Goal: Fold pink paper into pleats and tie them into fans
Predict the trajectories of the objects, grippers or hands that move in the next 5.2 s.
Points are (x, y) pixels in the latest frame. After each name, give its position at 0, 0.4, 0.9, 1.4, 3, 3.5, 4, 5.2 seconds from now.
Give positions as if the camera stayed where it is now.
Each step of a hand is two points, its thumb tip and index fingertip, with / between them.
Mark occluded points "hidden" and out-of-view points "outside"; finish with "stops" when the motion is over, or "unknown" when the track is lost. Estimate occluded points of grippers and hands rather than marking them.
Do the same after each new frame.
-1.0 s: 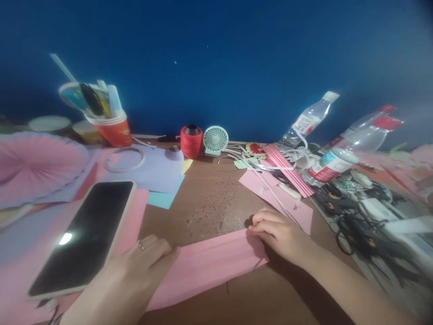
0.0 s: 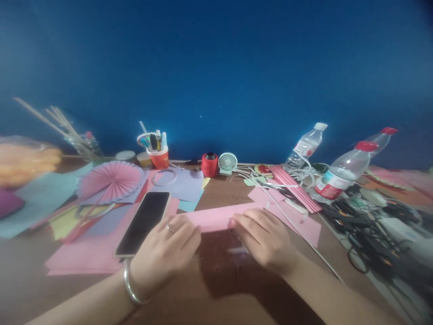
pink paper strip with folds: (214, 219) (217, 245) (215, 239) (213, 236) (215, 234) (217, 234) (219, 234) (222, 233)
left hand: (192, 240)/(195, 243) (190, 261)/(198, 269) (196, 247)/(201, 254) (199, 248)/(201, 252) (173, 259)/(184, 265) (185, 256)/(206, 250) (199, 263)/(218, 247) (220, 250)/(232, 243)
right hand: (241, 234)/(234, 235) (239, 252)/(232, 259) (234, 240)/(235, 249) (236, 237)/(234, 240) (234, 241)/(233, 239) (234, 243)/(234, 239) (233, 244)/(233, 240) (251, 242)/(249, 233)

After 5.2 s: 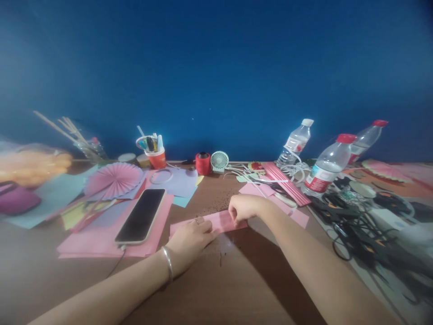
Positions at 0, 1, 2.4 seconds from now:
pink paper strip with folds: (210, 224) (209, 223) (206, 233)
left hand: (207, 238)/(219, 233) (206, 233)/(216, 230) (173, 233)/(182, 237)
right hand: (236, 231)/(236, 224) (230, 239)/(223, 231) (231, 222)/(233, 229)

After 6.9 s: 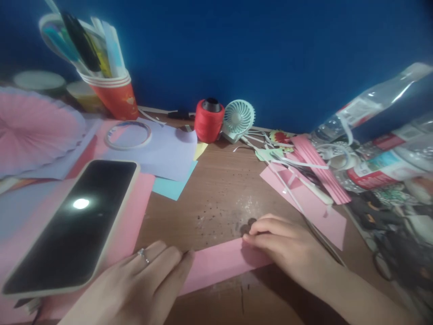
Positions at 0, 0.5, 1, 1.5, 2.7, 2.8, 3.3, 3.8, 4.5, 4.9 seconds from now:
pink paper strip with folds: (218, 264) (224, 260) (225, 261) (218, 263) (223, 272) (225, 265) (225, 254) (226, 262) (218, 264) (219, 254)
right hand: (258, 243)/(247, 246) (274, 242)/(262, 240) (279, 243)/(267, 241) (249, 267)/(232, 245) (270, 257)/(261, 258) (265, 249)/(261, 255) (261, 266)/(252, 260) (264, 264)/(262, 274) (227, 283)/(220, 277) (235, 252)/(231, 254)

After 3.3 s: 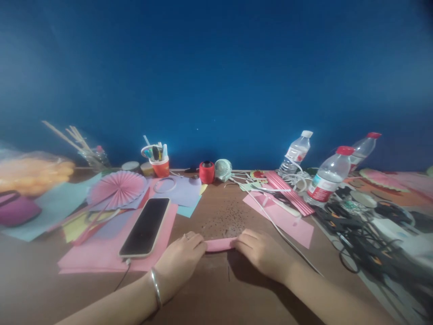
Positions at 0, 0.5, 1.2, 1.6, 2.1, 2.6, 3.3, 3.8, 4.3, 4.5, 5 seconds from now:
pink paper strip with folds: (219, 245) (220, 249) (215, 250) (215, 243) (212, 243) (211, 244) (212, 246) (213, 246) (213, 247) stops
left hand: (195, 253)/(201, 257) (196, 254)/(200, 261) (195, 260)/(200, 262) (202, 243)/(207, 245) (198, 239)/(202, 235) (199, 237)/(202, 236) (200, 235)/(204, 237) (193, 239)/(199, 244) (195, 245)/(200, 249) (200, 246)/(203, 250) (199, 245)/(201, 252)
right hand: (239, 248)/(237, 250) (240, 246)/(241, 254) (218, 253)/(216, 256) (224, 242)/(223, 246) (225, 234)/(223, 243) (224, 237)/(226, 246) (224, 236)/(221, 245) (220, 239)/(216, 240) (217, 245)/(221, 247) (216, 247)/(217, 247) (217, 250)/(216, 246)

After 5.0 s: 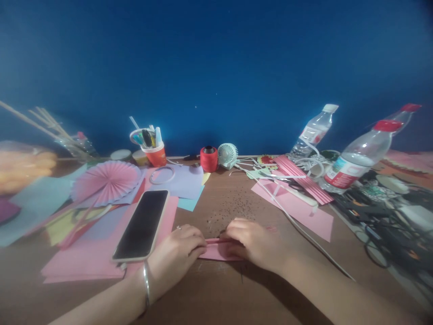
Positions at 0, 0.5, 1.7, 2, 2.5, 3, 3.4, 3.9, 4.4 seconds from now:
pink paper strip with folds: (221, 249) (221, 245) (226, 255) (230, 252) (216, 232) (223, 239) (229, 240) (228, 241) (219, 240)
left hand: (205, 244)/(207, 251) (203, 243)/(204, 247) (211, 256)/(208, 251) (208, 246)/(204, 250) (197, 227)/(199, 220) (195, 241)/(196, 232) (193, 240)/(202, 239) (194, 240)/(201, 242) (197, 241)/(203, 244)
right hand: (226, 249)/(225, 244) (228, 242)/(226, 244) (230, 246)/(227, 256) (221, 270)/(221, 249) (224, 234)/(220, 244) (251, 233)/(246, 238) (266, 238)/(266, 239) (270, 239)/(260, 241) (245, 232)/(242, 238)

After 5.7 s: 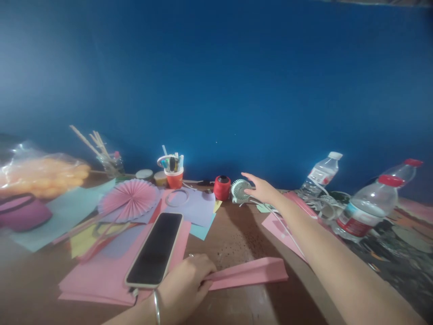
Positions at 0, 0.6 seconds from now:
right hand: (247, 189)/(242, 173) (232, 272)/(227, 271)

